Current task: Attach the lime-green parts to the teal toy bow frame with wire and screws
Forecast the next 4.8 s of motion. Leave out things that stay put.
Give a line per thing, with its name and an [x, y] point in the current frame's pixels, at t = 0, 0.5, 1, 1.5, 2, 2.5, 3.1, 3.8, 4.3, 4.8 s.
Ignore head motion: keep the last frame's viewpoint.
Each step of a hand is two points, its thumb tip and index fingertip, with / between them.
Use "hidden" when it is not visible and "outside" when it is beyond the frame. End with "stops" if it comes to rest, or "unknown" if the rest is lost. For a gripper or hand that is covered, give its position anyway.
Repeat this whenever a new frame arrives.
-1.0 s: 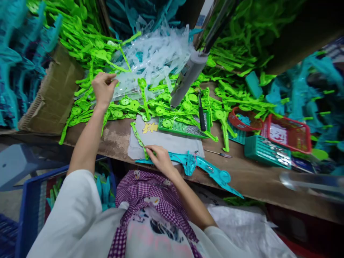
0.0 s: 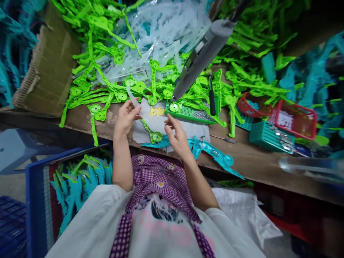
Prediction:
lime-green bow arm cover half: [93, 123] [93, 123] [93, 123] [93, 123] [93, 123] [93, 123] [93, 123] [93, 123] [79, 121] [143, 142]
clear plastic blade insert: [132, 97] [142, 127] [143, 127] [145, 127] [145, 127] [146, 128] [144, 127] [139, 127] stops
left hand: [144, 109]/[140, 101] [144, 122]/[140, 114] [145, 121]/[138, 111] [146, 122]/[139, 112] [147, 122]/[137, 105] [145, 123]/[138, 109] [143, 118]/[140, 109] [117, 126]/[111, 120] [83, 139]/[80, 134] [131, 128]/[127, 121]
right hand: [163, 129]/[161, 116] [158, 137]/[155, 132] [158, 137]/[155, 132] [158, 137]/[155, 131] [158, 137]/[155, 131] [158, 137]/[156, 131] [158, 137]/[155, 131] [155, 129]/[150, 127] [136, 152]/[130, 150] [160, 148]/[156, 144]

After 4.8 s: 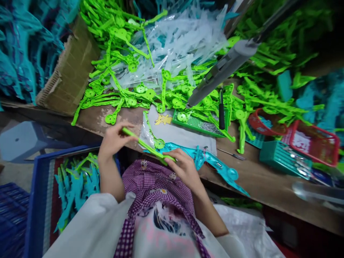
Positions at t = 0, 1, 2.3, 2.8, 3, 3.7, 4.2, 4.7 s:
lime-green bow arm cover half: [149, 149] [152, 135] [152, 131] [153, 133] [154, 134] [156, 137] stops
grey electric screwdriver: [221, 72] [221, 72] [221, 72] [221, 72] [221, 72] [218, 82] [207, 89] [207, 90]
left hand: [139, 134]/[136, 127] [148, 120]/[147, 114] [149, 121]/[148, 115] [150, 124]/[149, 116] [153, 129]/[153, 122] [154, 131]/[155, 126] stops
right hand: [165, 157]/[161, 152] [160, 139]/[158, 138] [154, 149]/[151, 139] [159, 151]/[153, 141] [161, 153]/[155, 142] [201, 82]/[192, 86] [195, 90]/[184, 94] [196, 90]/[185, 94]

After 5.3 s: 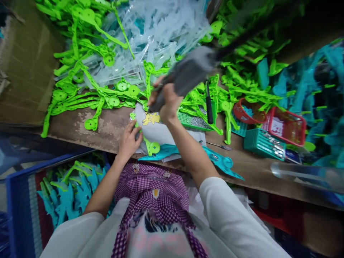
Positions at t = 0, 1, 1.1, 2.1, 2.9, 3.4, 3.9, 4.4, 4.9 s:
grey electric screwdriver: [183, 77] [115, 85] [118, 91] [220, 96] [214, 108] [155, 115] [149, 121] [241, 136] [274, 116]
left hand: [142, 133]/[143, 129] [141, 133]/[143, 129] [142, 134]/[143, 129] [136, 143]/[141, 129] [137, 143]/[142, 129] [137, 143]/[139, 130] [137, 143]/[140, 130] [138, 137]/[140, 124] [155, 145]/[153, 143]
right hand: [168, 80]/[154, 89] [107, 92]/[118, 101] [109, 92]/[117, 97] [210, 96]/[194, 98] [201, 111]/[175, 109] [140, 120]/[138, 119] [133, 130]/[137, 124] [216, 128]/[190, 114] [227, 106]/[212, 106]

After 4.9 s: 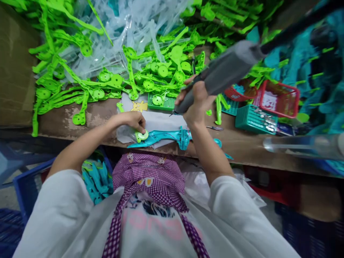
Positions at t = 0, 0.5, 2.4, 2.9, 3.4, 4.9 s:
teal toy bow frame: [183, 138] [183, 138] [183, 138] [183, 138] [183, 138] [168, 134]
lime-green bow arm cover half: [137, 131] [135, 130] hidden hidden [115, 122] [113, 121]
grey electric screwdriver: [219, 75] [212, 65] [141, 117] [163, 103] [187, 88] [164, 40]
right hand: [194, 78]/[186, 83] [198, 60]/[185, 70] [119, 132]/[123, 127] unknown

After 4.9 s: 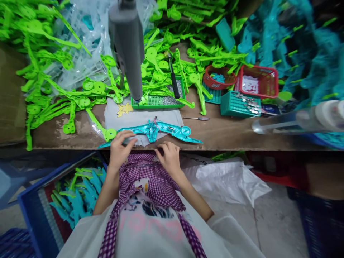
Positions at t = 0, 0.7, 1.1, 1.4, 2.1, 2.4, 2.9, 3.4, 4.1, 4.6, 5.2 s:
thin wire with small black switch: [155, 121] [155, 121] [155, 121] [156, 119] [151, 122] [146, 121] [147, 122] [152, 119] [154, 120] [154, 122] [148, 124]
left hand: [134, 140]/[134, 137] [140, 130]/[141, 131] [151, 130]/[150, 120] [158, 120]/[159, 120] [155, 120]/[151, 121] [152, 120]/[148, 122] [153, 120]/[149, 120] [153, 118]/[149, 118] [153, 134]/[149, 120] [152, 136]/[151, 124] [148, 143]/[146, 125]
right hand: [157, 150]/[158, 148] [178, 119]/[177, 120] [185, 124]/[183, 125] [164, 110]/[162, 112] [176, 161]/[163, 143] [173, 149]/[165, 139] [179, 125]/[178, 128] [156, 118]/[150, 117] [154, 120]/[153, 121] [155, 120]/[154, 121] [195, 124]/[197, 128]

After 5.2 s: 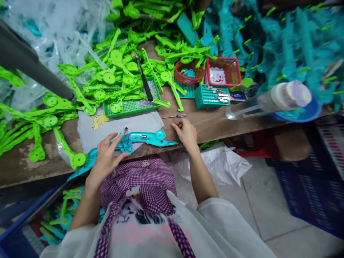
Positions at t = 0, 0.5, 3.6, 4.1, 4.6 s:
left hand: [128, 155]/[124, 136] [185, 129]/[189, 121] unknown
right hand: [174, 124]/[177, 127] [184, 117]/[181, 120] [179, 136]/[177, 133] [173, 121]/[175, 117] [172, 131]/[167, 132]

